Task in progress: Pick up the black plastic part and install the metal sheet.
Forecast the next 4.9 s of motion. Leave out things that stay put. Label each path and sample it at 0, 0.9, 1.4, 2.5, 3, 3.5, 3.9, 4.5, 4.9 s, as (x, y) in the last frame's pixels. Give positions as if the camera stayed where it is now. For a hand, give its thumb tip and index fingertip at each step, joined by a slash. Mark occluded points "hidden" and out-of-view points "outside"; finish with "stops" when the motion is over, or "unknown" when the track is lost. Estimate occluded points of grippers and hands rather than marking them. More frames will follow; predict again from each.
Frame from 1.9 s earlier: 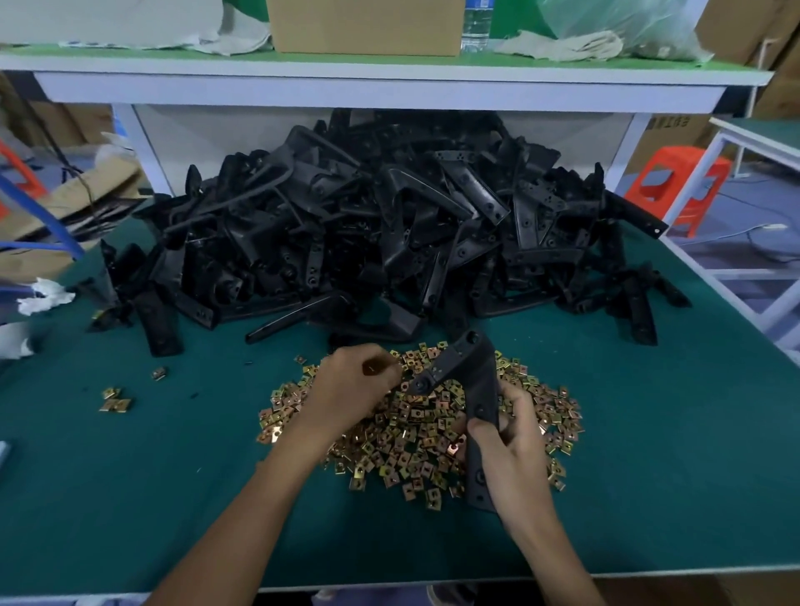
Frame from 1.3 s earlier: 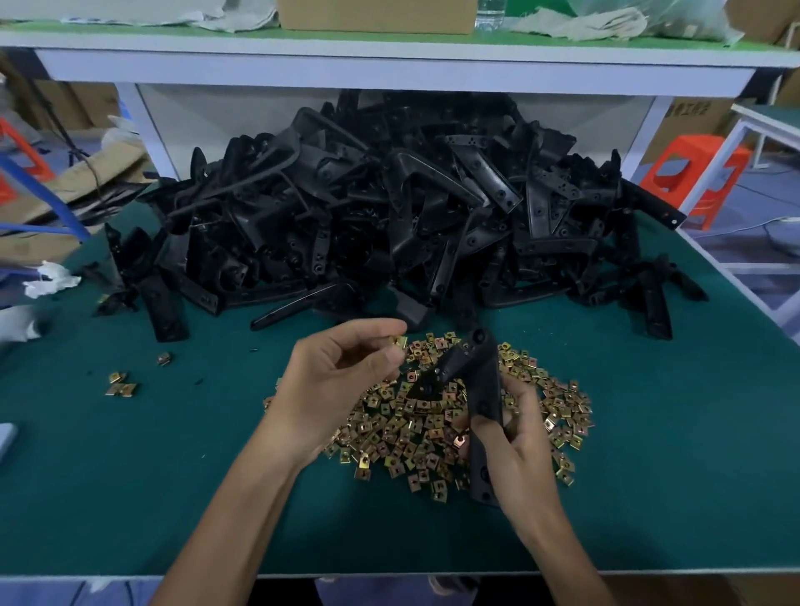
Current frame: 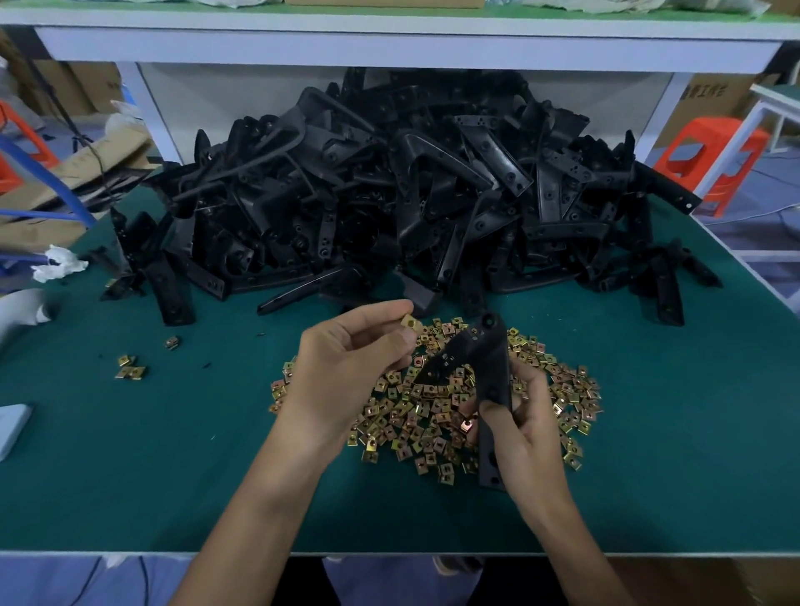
small brass metal clip: (408, 322) (432, 344) (442, 349) (450, 353) (449, 355) (446, 357) hidden hidden hidden
small brass metal clip: hidden hidden hidden hidden (423, 314) (444, 317) (465, 322) (477, 329) (483, 332)
left hand: (409, 334)/(412, 309) (433, 349)/(440, 336) (462, 373)/(449, 338) (384, 325)/(387, 327) (422, 329)/(424, 301) (428, 317)/(450, 300) (449, 318)/(464, 308) (483, 346)/(473, 311) (492, 341)/(474, 326)
right hand: (483, 400)/(494, 361) (485, 402)/(496, 346) (488, 401)/(497, 341) (487, 398)/(503, 346) (490, 396)/(506, 343) (488, 399)/(503, 341) stops

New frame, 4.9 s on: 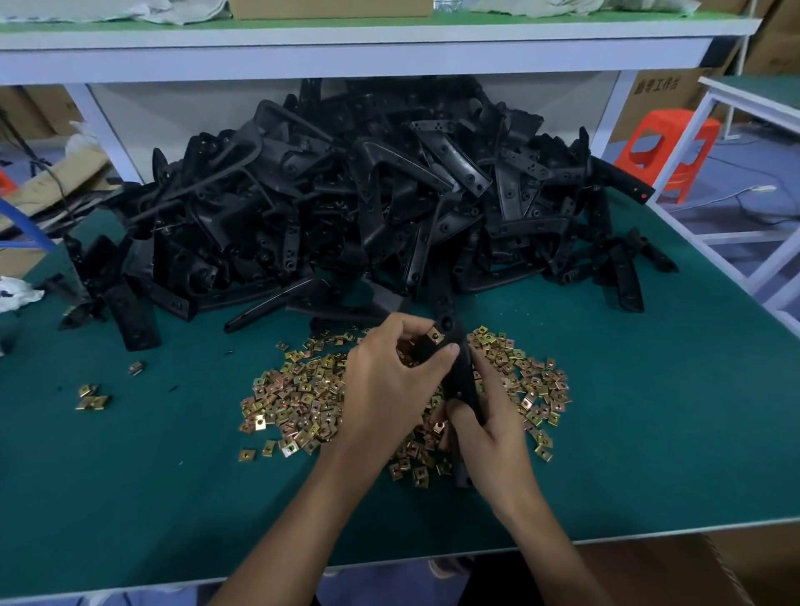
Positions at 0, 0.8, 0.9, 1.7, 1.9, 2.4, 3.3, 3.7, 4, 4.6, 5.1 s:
small brass metal clip: (435, 335) (439, 333) (438, 333) hidden hidden hidden (124, 380) stops
small brass metal clip: hidden hidden hidden hidden hidden hidden hidden hidden (372, 326) (384, 319) (404, 326)
left hand: (454, 342)/(435, 328) (456, 342)/(441, 329) (455, 343)/(440, 329) (388, 332)/(393, 333) (327, 335)/(336, 339) (107, 389)/(110, 390) (372, 380)/(368, 363) (348, 328)/(360, 328) (370, 333)/(381, 308) (378, 315)/(391, 298) (390, 325)/(402, 316)

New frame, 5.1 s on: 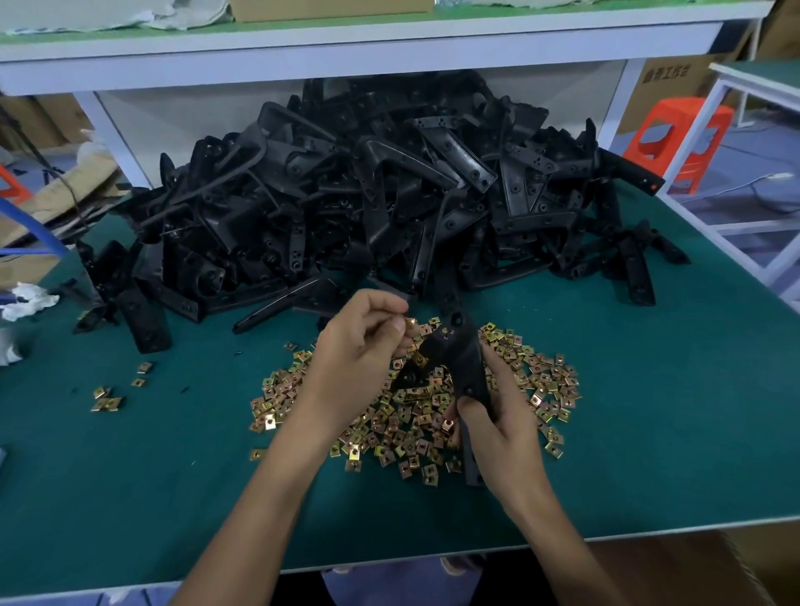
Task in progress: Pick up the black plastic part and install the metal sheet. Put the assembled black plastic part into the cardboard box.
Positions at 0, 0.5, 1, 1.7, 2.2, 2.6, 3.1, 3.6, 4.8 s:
black L-shaped plastic part: (468, 376) (463, 377) (459, 377) (468, 375) (472, 370) (473, 364) outside hidden hidden
small brass metal clip: (420, 359) hidden hidden hidden (436, 340) (435, 331) outside hidden hidden
small brass metal clip: (410, 324) (431, 325) (436, 336) (445, 330) (472, 319) (472, 308) outside hidden hidden
left hand: (396, 323)/(408, 314) (420, 320)/(435, 313) (429, 328)/(438, 318) (464, 356)/(438, 326) (449, 353)/(430, 337) (451, 348)/(429, 324) (531, 427)/(529, 432) (555, 416)/(538, 402) (401, 407)/(402, 410)
right hand: (465, 395)/(475, 339) (465, 398)/(468, 342) (460, 400)/(465, 339) (467, 398)/(469, 340) (459, 389)/(478, 335) (459, 380)/(481, 329) outside outside (442, 207)/(447, 215)

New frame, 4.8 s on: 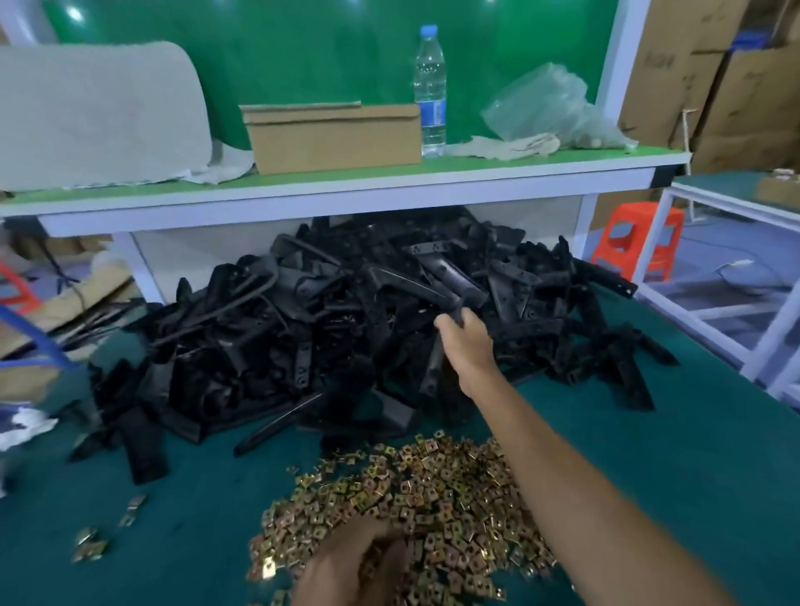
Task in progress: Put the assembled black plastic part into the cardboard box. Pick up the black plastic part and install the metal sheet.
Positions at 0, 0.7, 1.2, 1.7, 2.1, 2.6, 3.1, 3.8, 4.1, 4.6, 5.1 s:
black L-shaped plastic part: (455, 282) (538, 585) (512, 592) (459, 592) (454, 598) (464, 601) (487, 603) outside outside outside outside
small brass metal clip: hidden hidden hidden hidden (399, 456) (407, 454) (430, 460) (443, 496) (444, 502) (442, 510) (442, 519)
left hand: (412, 546)/(414, 551) (412, 448)/(413, 447) (429, 431)/(424, 434) (398, 455)/(401, 433) (404, 466)/(404, 431) (402, 452)/(407, 458) (428, 463)/(439, 452) (436, 494)/(458, 484) (439, 501)/(456, 486) (447, 548)/(457, 493) (449, 545)/(449, 507)
right hand: (439, 322)/(444, 328) (510, 588)/(542, 590) (485, 554)/(484, 522) (444, 532)/(491, 575) (448, 536)/(499, 579) (450, 538)/(485, 582) (451, 538)/(446, 569) (443, 550)/(457, 587) (442, 547)/(445, 571) (449, 550)/(433, 536) (448, 547)/(444, 570)

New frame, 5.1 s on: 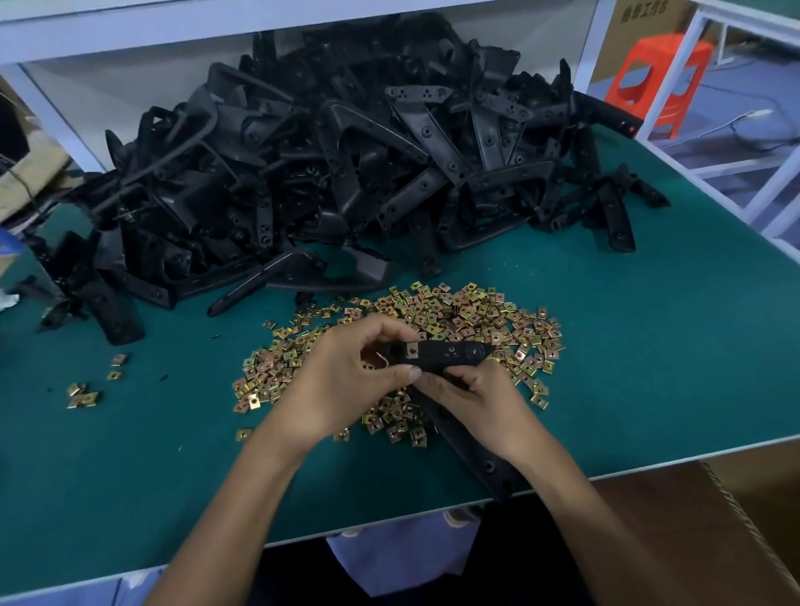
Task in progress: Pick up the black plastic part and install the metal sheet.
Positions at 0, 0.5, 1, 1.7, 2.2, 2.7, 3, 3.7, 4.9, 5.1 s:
black L-shaped plastic part: (441, 406) (440, 403) (441, 405) (439, 404) (439, 407) (441, 406) (442, 408) (445, 408) (453, 400) (449, 377)
small brass metal clip: (411, 350) (410, 352) (410, 351) (410, 352) (408, 353) (408, 353) (408, 353) (408, 353) (417, 346) (407, 330)
small brass metal clip: hidden hidden hidden hidden (391, 293) (457, 330) (451, 334) (449, 340) (458, 346) (448, 331)
left hand: (418, 371)/(418, 339) (374, 295)/(383, 297) (375, 290)/(370, 308) (347, 299)/(359, 312) (380, 288)/(404, 284) (448, 327)/(464, 323) (442, 332)/(455, 330) (454, 373)/(462, 324) (464, 364)/(461, 341) (456, 349)/(455, 321)
right hand: (417, 373)/(414, 392) (415, 375)/(406, 375) (413, 374)/(410, 385) (412, 374)/(411, 392) (413, 375)/(423, 406) (416, 376)/(430, 404) (415, 378)/(424, 398) (425, 380)/(420, 384) (424, 378)/(423, 385) (414, 382)/(421, 364)

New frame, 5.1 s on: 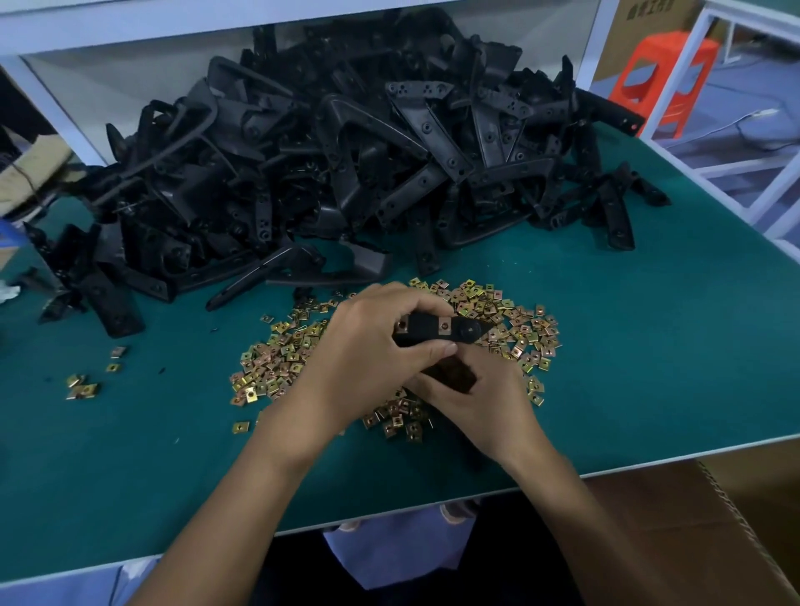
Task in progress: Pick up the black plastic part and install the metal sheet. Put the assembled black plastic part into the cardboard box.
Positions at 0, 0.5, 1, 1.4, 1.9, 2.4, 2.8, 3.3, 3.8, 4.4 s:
black L-shaped plastic part: (444, 372) (441, 345) (799, 535) outside hidden hidden hidden hidden hidden hidden
black L-shaped plastic part: hidden hidden hidden hidden hidden hidden hidden (538, 255) (534, 362) (461, 371)
small brass metal clip: (402, 325) (399, 298) (793, 463) outside hidden hidden hidden hidden hidden hidden
small brass metal clip: (444, 326) (447, 294) outside outside hidden hidden hidden hidden hidden hidden
left hand: (451, 344)/(451, 316) (456, 317)/(453, 282) outside outside (502, 440)/(526, 438) unknown
right hand: (409, 377)/(416, 359) (401, 382)/(421, 336) (718, 533)/(772, 503) outside (781, 388)/(791, 377) unknown

